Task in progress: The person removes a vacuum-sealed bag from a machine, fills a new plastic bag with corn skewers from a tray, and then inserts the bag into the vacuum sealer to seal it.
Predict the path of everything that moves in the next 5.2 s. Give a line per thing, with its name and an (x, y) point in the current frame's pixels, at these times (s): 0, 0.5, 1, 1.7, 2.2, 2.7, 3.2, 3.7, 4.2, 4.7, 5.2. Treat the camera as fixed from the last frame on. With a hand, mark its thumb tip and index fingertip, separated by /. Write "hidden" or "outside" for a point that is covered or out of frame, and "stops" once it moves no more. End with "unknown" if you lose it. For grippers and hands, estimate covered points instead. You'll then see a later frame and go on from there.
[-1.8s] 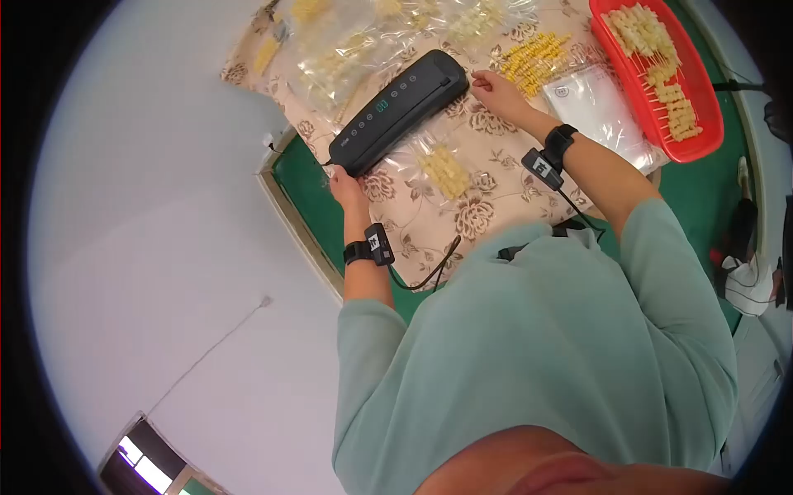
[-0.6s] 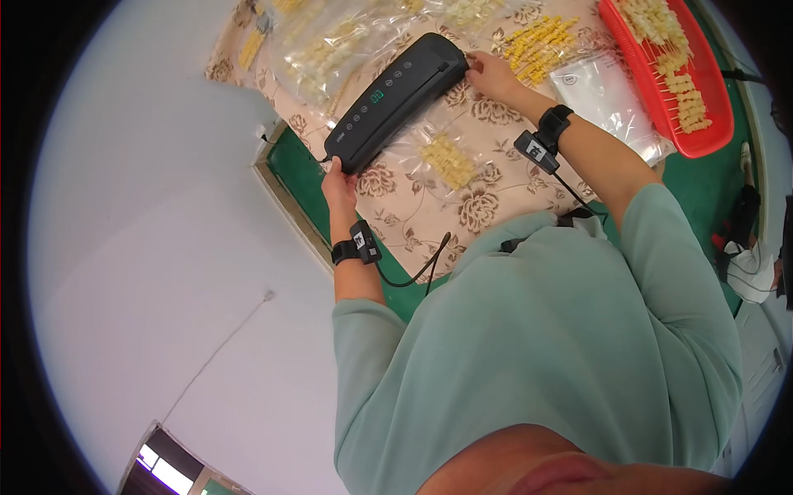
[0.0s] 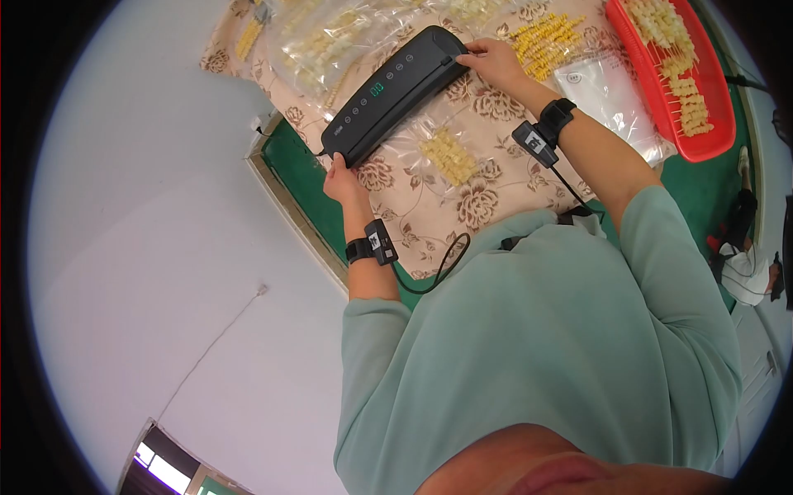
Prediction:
black vacuum sealer lid: (390, 89) (391, 89) (387, 82) (359, 70) stops
sealed bag of skewers: (439, 147) (439, 147) (439, 147) (439, 147) (442, 151) (441, 169) (444, 197) (454, 195) (451, 180) (530, 79) outside
left hand: (335, 154)/(342, 160) (337, 153)/(343, 158) (320, 142)/(313, 150) (312, 157)/(321, 160) (394, 151)/(394, 150) (386, 167)/(393, 162) (384, 196)/(399, 189) (440, 198)/(442, 184) (436, 200)/(446, 186) (448, 182)/(410, 175) (464, 219)/(412, 191)
right hand: (459, 57)/(464, 49) (466, 50)/(472, 42) (481, 61)/(471, 48) (450, 113)/(448, 98) (454, 126)/(444, 112) (455, 143)/(446, 129) (455, 149)/(454, 151) (473, 166)/(468, 170) (500, 210)/(488, 187) (543, 121)/(539, 110) outside

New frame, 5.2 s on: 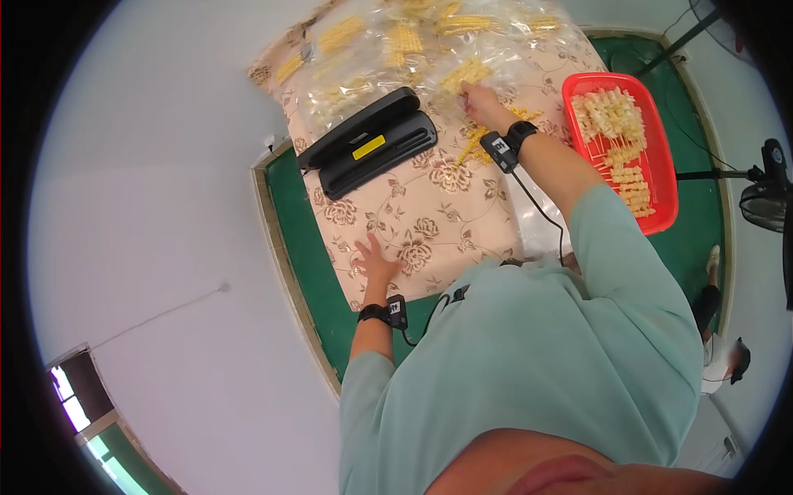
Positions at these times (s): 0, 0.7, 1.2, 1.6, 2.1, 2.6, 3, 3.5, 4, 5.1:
clear plastic bag: (541, 210) (541, 210) (541, 210) (541, 210) (541, 210) (541, 210) (547, 202) (544, 203) (547, 210) (452, 206)
right hand: (459, 82)/(458, 87) (469, 106)/(467, 116) (573, 218)/(569, 220) (629, 217)/(627, 217) (559, 194)/(557, 191) (554, 250)/(557, 259) (553, 241)/(553, 250) (552, 234)/(553, 246) (564, 249)/(565, 251) (490, 224)/(489, 215)

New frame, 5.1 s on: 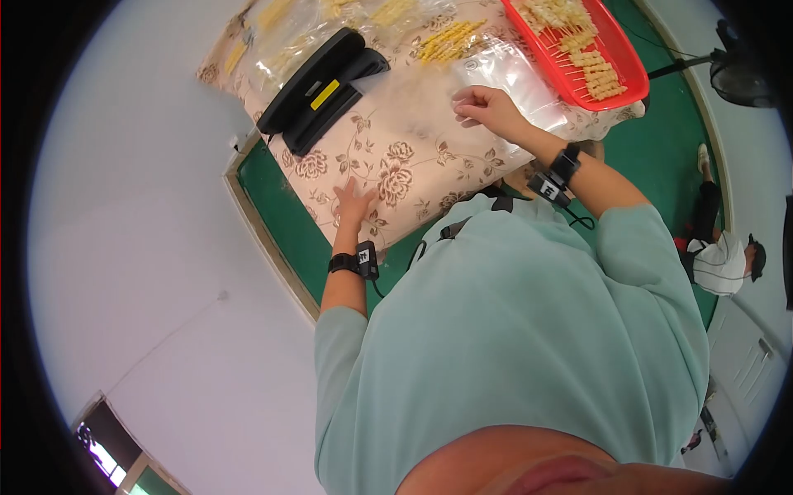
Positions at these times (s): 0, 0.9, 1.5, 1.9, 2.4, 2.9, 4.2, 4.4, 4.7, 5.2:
clear plastic bag: (415, 105) (433, 108) (415, 106) (411, 112) (414, 109) (414, 106) (417, 109) (417, 114) (416, 119) (413, 125)
pale food skewer: hidden hidden (586, 34) (582, 33) (586, 34) (592, 37) (445, 114) (446, 120) (437, 125) (433, 129)
left hand: (376, 191)/(349, 179) (441, 134)/(423, 128) (410, 140)/(407, 141) (407, 147)/(406, 149) (408, 146)/(405, 144) (409, 142)/(408, 143) (444, 130)/(438, 131) (449, 135)/(443, 135) (456, 140)/(450, 141) (454, 148)/(449, 148)
right hand: (459, 111)/(456, 105) (428, 121)/(439, 129) (481, 96)/(485, 101) (566, 53)/(558, 50) (559, 56)/(558, 55) (579, 62)/(575, 59) (468, 115)/(462, 111) (469, 120)/(469, 119) (481, 131)/(487, 129) (477, 138)/(480, 138)

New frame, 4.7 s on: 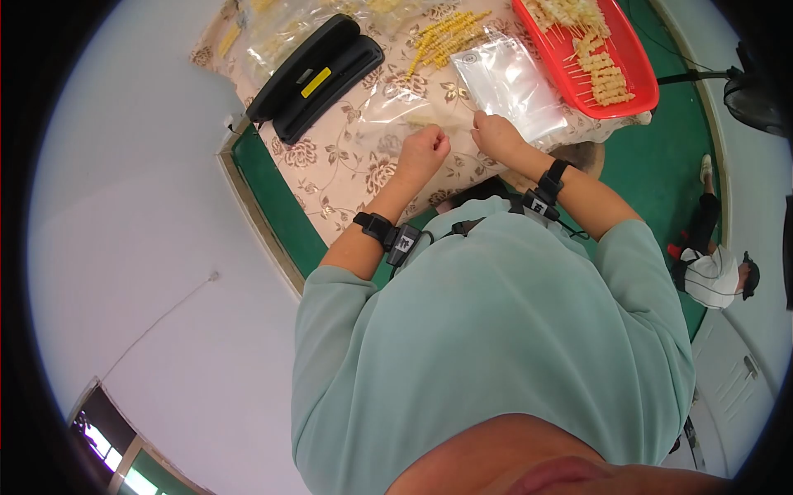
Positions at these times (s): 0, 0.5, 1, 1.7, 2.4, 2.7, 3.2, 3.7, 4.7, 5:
clear plastic bag: (406, 115) (403, 121) (399, 129) (399, 122) (403, 121) (400, 126) (394, 131) stops
pale food skewer: (429, 121) (425, 125) (406, 116) (384, 115) stops
pale food skewer: (587, 43) (587, 43) (587, 43) (591, 43) (600, 54) (597, 51) (475, 158) (409, 134) (376, 127) (376, 127)
left hand: (447, 139)/(440, 140) (445, 148)/(439, 147) (447, 157)/(443, 154) (432, 151)/(425, 152) (432, 149)/(428, 152) (430, 154)/(426, 156) (431, 150)/(427, 152) (435, 157)/(431, 156) (426, 149)/(422, 151) (427, 147)/(422, 149)
right hand: (475, 129)/(481, 128) (470, 136)/(474, 136) (444, 124)/(442, 130) (573, 58)/(576, 69) (579, 66)/(576, 66) (581, 91)/(577, 90) (518, 172)/(517, 170) (447, 146)/(447, 146) (579, 55)/(575, 50) (562, 52)/(559, 52)

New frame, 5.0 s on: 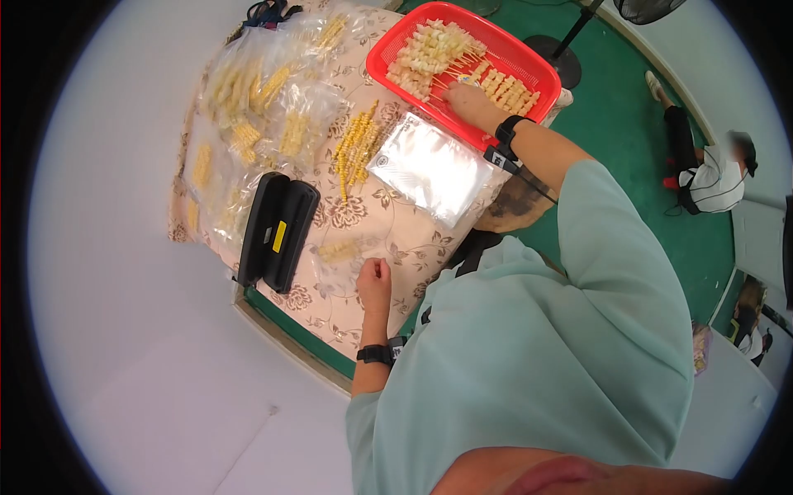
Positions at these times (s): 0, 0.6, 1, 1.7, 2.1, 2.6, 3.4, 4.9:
pale food skewer: (475, 74) (476, 72) (470, 87) (422, 185) (401, 250) (352, 263) (345, 263) (345, 263)
pale food skewer: hidden (483, 81) (483, 81) (483, 81) (483, 81) (483, 81) (485, 82) (405, 254)
right hand: (451, 101)/(450, 101) (461, 108)/(464, 111) (455, 105)/(450, 105) (452, 212)/(460, 213) (436, 245)/(439, 242) (382, 260)/(381, 257) (463, 108)/(472, 108) (442, 245)/(448, 245)

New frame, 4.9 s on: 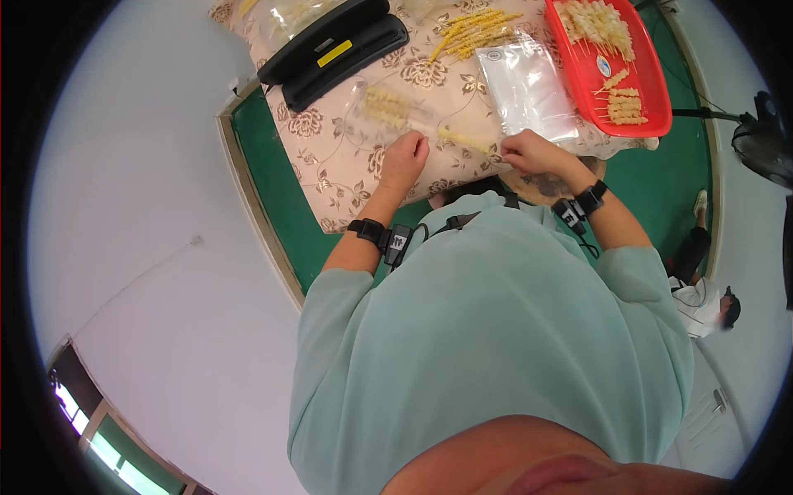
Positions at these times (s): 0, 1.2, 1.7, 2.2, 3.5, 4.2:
clear plastic bag: (392, 116) (398, 120) (396, 121) (409, 119) (348, 124) (370, 133)
pale food skewer: (465, 141) (380, 129) (380, 129) hidden hidden hidden
left hand: (425, 141)/(421, 141) (433, 164)/(424, 135) (435, 165)/(434, 145) (425, 109)/(431, 92) (326, 112)/(323, 112) (342, 122)/(340, 122)
right hand: (508, 157)/(512, 161) (468, 120)/(467, 98) (452, 106)/(447, 96) (447, 99)/(442, 84) (361, 89)/(361, 96) (376, 117)/(390, 100)

